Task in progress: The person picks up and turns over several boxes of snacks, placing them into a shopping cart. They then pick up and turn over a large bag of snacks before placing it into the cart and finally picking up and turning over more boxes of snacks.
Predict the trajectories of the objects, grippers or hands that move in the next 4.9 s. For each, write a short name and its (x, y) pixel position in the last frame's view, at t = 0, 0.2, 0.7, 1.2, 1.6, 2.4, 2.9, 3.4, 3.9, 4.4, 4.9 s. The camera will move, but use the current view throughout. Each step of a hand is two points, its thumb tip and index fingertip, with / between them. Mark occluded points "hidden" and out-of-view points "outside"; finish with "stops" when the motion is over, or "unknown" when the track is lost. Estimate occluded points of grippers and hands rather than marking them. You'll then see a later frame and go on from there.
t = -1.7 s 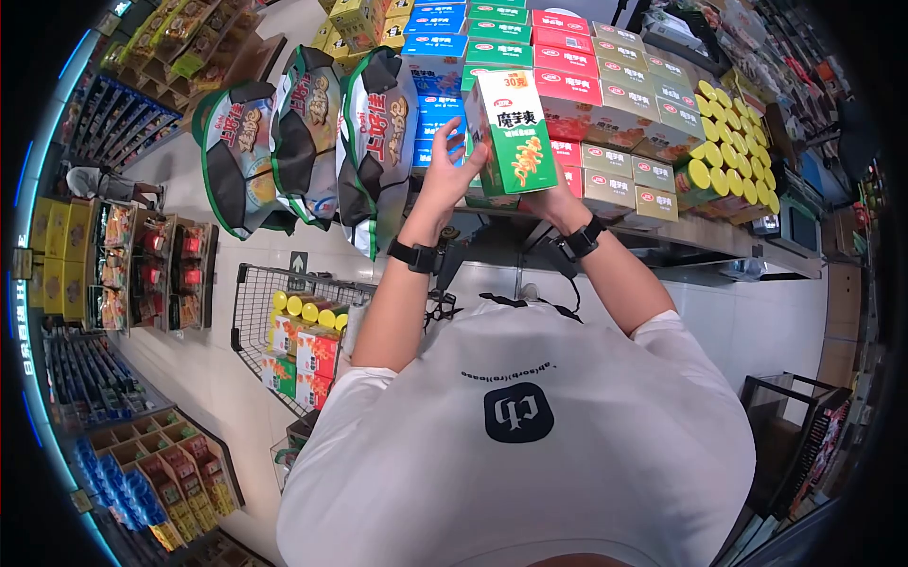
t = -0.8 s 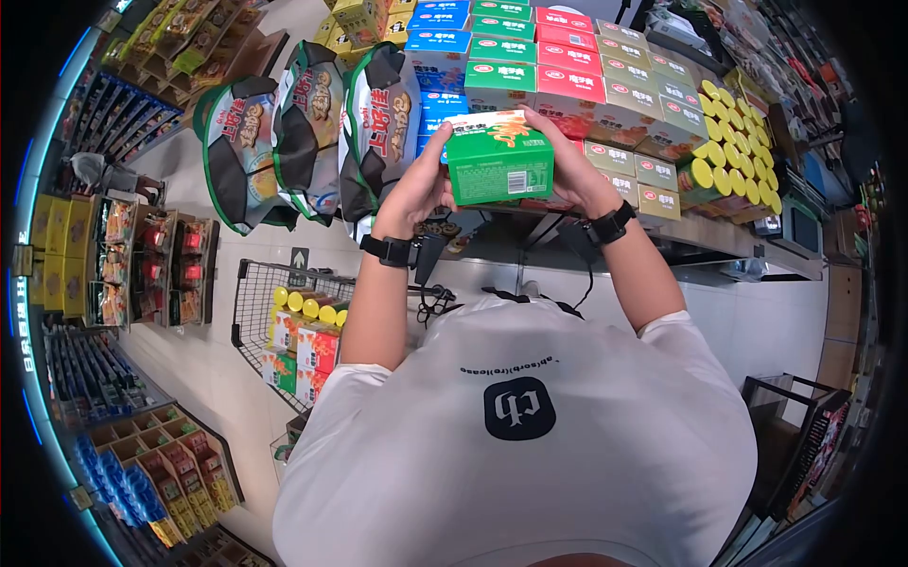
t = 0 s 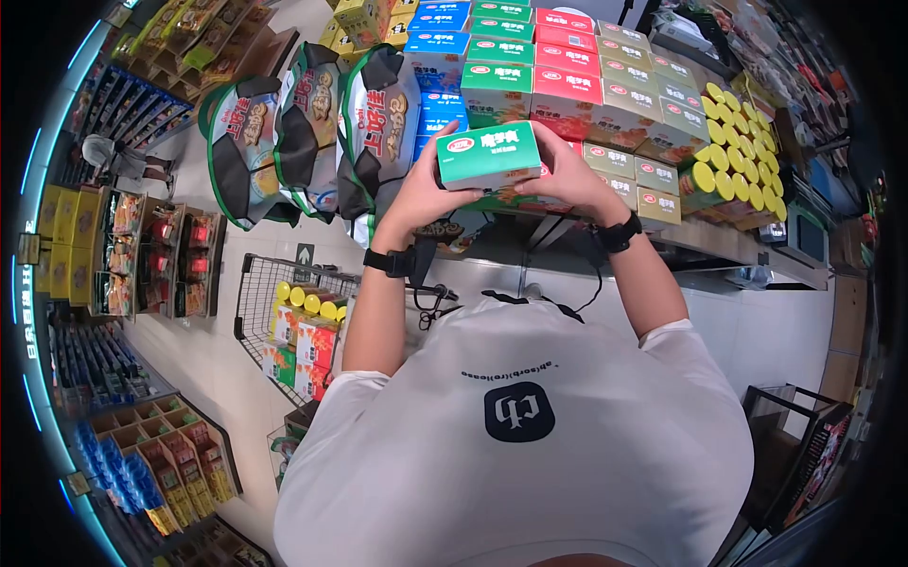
green and white snack box: (488, 156) (486, 174) (380, 269) (272, 354) (219, 349) (280, 332) (277, 327) (277, 327) (277, 327) (277, 327) hidden
left hand: (481, 189)/(452, 129) (484, 206)/(457, 150) (357, 298)/(322, 265) (252, 385)/(269, 373) (209, 373)/(215, 364) (280, 348)/(282, 350) (305, 424)/(307, 424) (310, 429)/(313, 424) (312, 357)/(303, 351) (388, 210)/(392, 199) (303, 34)/(319, 23)
right hand: (516, 186)/(510, 127) (517, 199)/(506, 141) (383, 263)/(365, 219) (260, 365)/(265, 342) (211, 360)/(210, 340) (288, 332)/(288, 317) (306, 354)/(302, 334) (346, 343)/(349, 326) (409, 266)/(404, 264) (508, 172)/(501, 166) (470, 59)/(468, 39)

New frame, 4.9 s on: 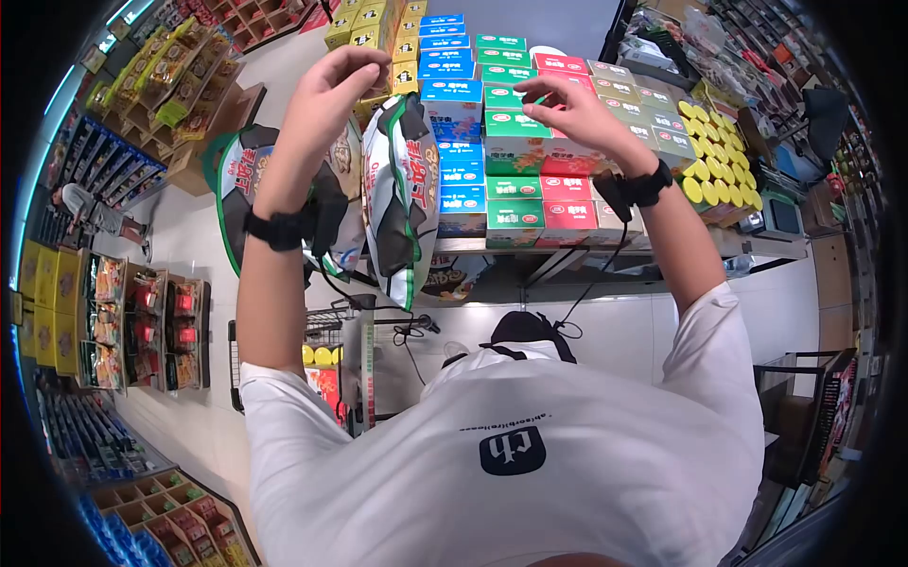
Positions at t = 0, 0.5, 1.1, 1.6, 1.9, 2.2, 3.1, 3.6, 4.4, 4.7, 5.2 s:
blue and white snack box: (451, 95) (451, 95) (451, 95) (452, 98) (451, 98) (451, 100) (446, 53) (483, 61) (540, 205) (540, 195) (535, 199)
blue and white snack box: (447, 71) (447, 71) (447, 71) (448, 76) (447, 77) (447, 79) (444, 27) (482, 23) (535, 171) (533, 159) (530, 157)
left hand: (377, 70)/(388, 61) (423, 36)/(413, 28) (444, 75)/(443, 45) (436, 116)/(442, 60) (432, 113)/(442, 57) (434, 115)/(440, 60) (427, 73)/(434, 3) (457, 77)/outside (521, 222)/(526, 146) (527, 224)/(521, 143) (535, 240)/(499, 165)
right hand: (527, 111)/(517, 90) (486, 40)/(487, 14) (470, 71)/(460, 35) (469, 111)/(448, 58) (470, 111)/(451, 59) (471, 112)/(450, 61) (468, 69)/(443, 7) (511, 76)/outside (563, 218)/(538, 152) (559, 216)/(547, 146) (544, 232)/(560, 159)

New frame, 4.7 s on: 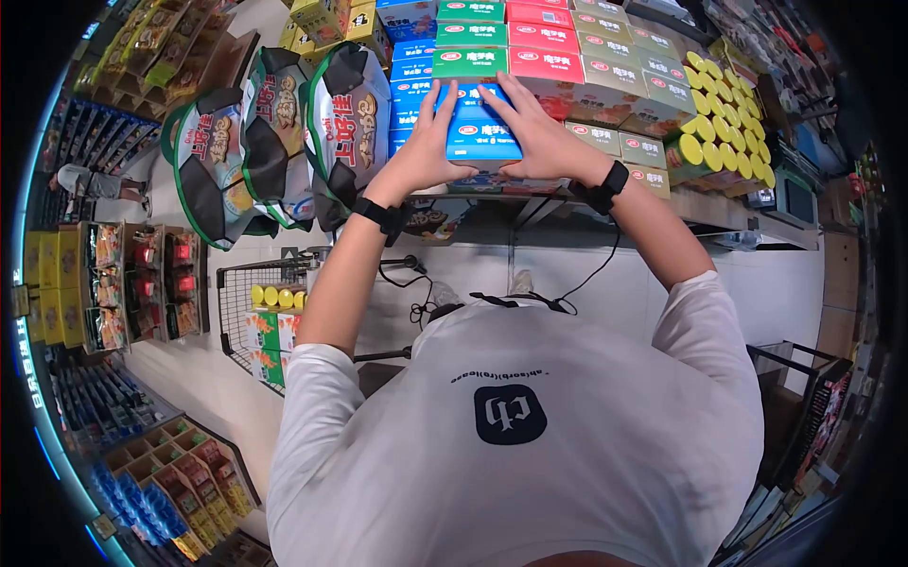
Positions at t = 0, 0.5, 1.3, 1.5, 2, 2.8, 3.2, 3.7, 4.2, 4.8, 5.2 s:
blue and white snack box: (482, 143) (485, 145) (476, 144) (472, 149) (538, 118) (536, 154) (517, 174) (495, 216) (402, 281) (277, 358) (226, 362)
blue and white snack box: (475, 102) (481, 99) (454, 117) (446, 123) (427, 137) (425, 162) (410, 192) (413, 275) (346, 347) (272, 398) (236, 404)
left hand: (470, 174)/(458, 85) (483, 191)/(445, 109) (416, 129)/(431, 113) (408, 135)/(422, 123) (387, 134)/(379, 113) (425, 179)/(387, 137) (414, 210)/(377, 174) (398, 276)/(382, 266) (329, 355)/(318, 338) (259, 412)/(258, 394) (222, 417)/(230, 404)
right hand: (506, 167)/(486, 88) (493, 183)/(517, 101) (492, 125)/(477, 130) (484, 131)/(472, 137) (555, 98)/(535, 101) (552, 139)/(554, 110) (529, 159)/(528, 123) (500, 187)/(480, 164) (395, 255)/(383, 228) (262, 345)/(263, 322) (209, 361)/(215, 348)

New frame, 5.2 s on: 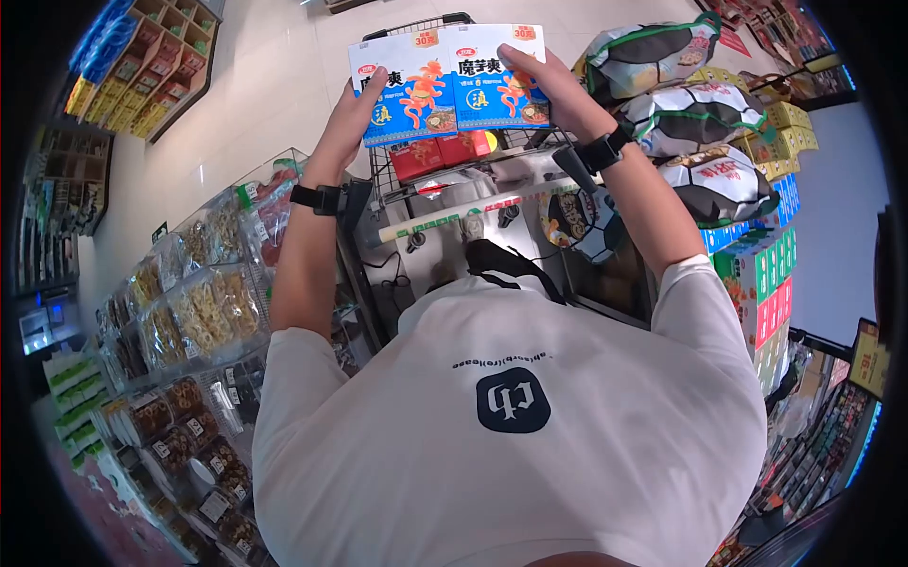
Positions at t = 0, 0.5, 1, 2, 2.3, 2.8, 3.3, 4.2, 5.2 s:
blue and white snack box: (501, 78) (463, 148) (467, 156) outside stops
blue and white snack box: (404, 89) (406, 139) (408, 141) outside stops
wire shopping cart: (451, 142) (451, 142) (451, 142) (450, 106) (461, 70) (486, 21) (492, 5) (526, 3) (509, 14)
left hand: (383, 71)/(385, 76) (394, 126)/(397, 135) (392, 138)/(383, 140) (363, 193)/(362, 174) (354, 146)/(354, 127) (352, 50)/(345, 53) (369, 0)/(365, 6) outside outside
right hand: (506, 53)/(501, 53) (455, 96)/(453, 100) (474, 103)/(479, 106) (570, 149)/(573, 157) (561, 121)/(564, 132) (529, 78)/(539, 75) (500, 53)/(502, 51) (497, 18)/(502, 17) (384, 84)/(393, 98)

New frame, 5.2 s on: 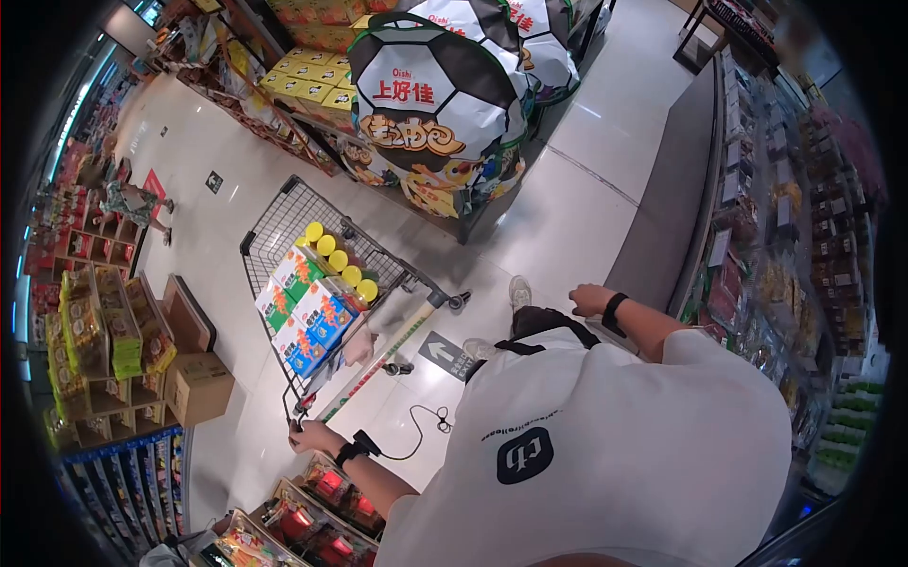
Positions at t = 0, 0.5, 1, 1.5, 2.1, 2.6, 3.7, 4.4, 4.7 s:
wire shopping cart: (333, 295) (348, 311) (344, 296) (332, 291) (326, 295) (332, 284) (339, 262) (321, 256) (298, 265)
left hand: (290, 414)/(282, 415) (379, 379)/(368, 391) (385, 359)/(374, 366) (359, 380)/(355, 382) (358, 377)/(351, 385) (373, 362)/(359, 383) (380, 335)/(365, 355) (362, 347)/(348, 347) (338, 339)/(323, 362)
right hand: (568, 312)/(566, 300) (595, 314)/(594, 308) (593, 281)/(592, 279) (606, 270)/(604, 273) (589, 244)/(589, 249) (593, 243)/(594, 251) (593, 246)/(591, 251) (593, 247)/(593, 254) (578, 259)/(576, 262)

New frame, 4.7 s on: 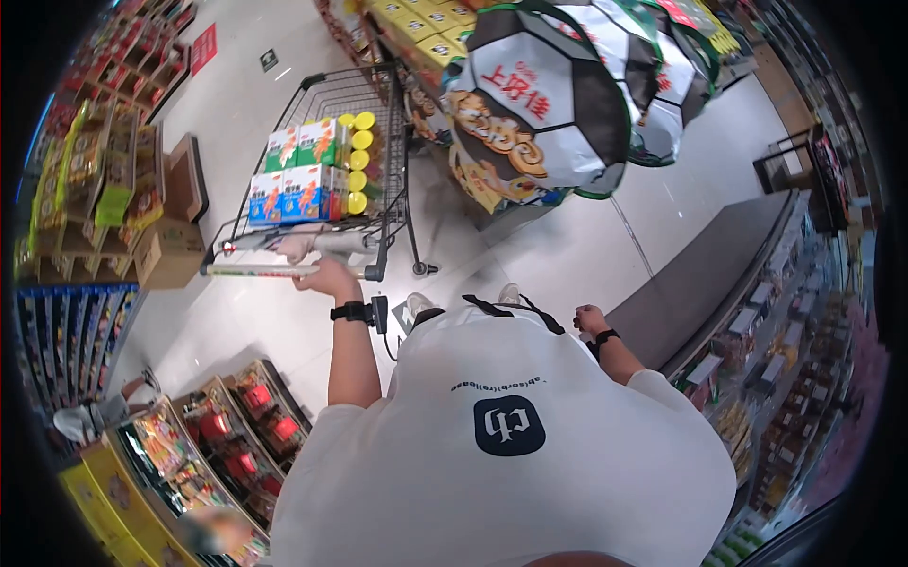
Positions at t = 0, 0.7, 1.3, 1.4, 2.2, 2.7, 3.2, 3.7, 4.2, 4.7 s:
wire shopping cart: (324, 173) (288, 181) (285, 184) (284, 183) (288, 170) stops
large soccer-ball pattern snack bag: (536, 106) (536, 106) (536, 106) (536, 106) (548, 108) (546, 83) (548, 73) (557, 94) (500, 120) (385, 136)
left hand: (321, 260)/(295, 273) (264, 278)/(245, 281) (228, 289)/(218, 290) (228, 285)/(213, 287) (486, 64)/(489, 38) (467, 27)/(471, 24) outside/(467, 1) (444, 15)/(447, 20) (428, 67)/(437, 72) (419, 129)/(426, 131)
right hand: (576, 311)/(573, 313) (538, 322)/(535, 320) (569, 222)/(606, 214) (578, 202)/(612, 196) (596, 179)/(609, 172) (656, 159)/(650, 160) (686, 130)/(674, 131) (689, 133)/(678, 133) (635, 133)/(657, 133) (415, 94)/(421, 107)

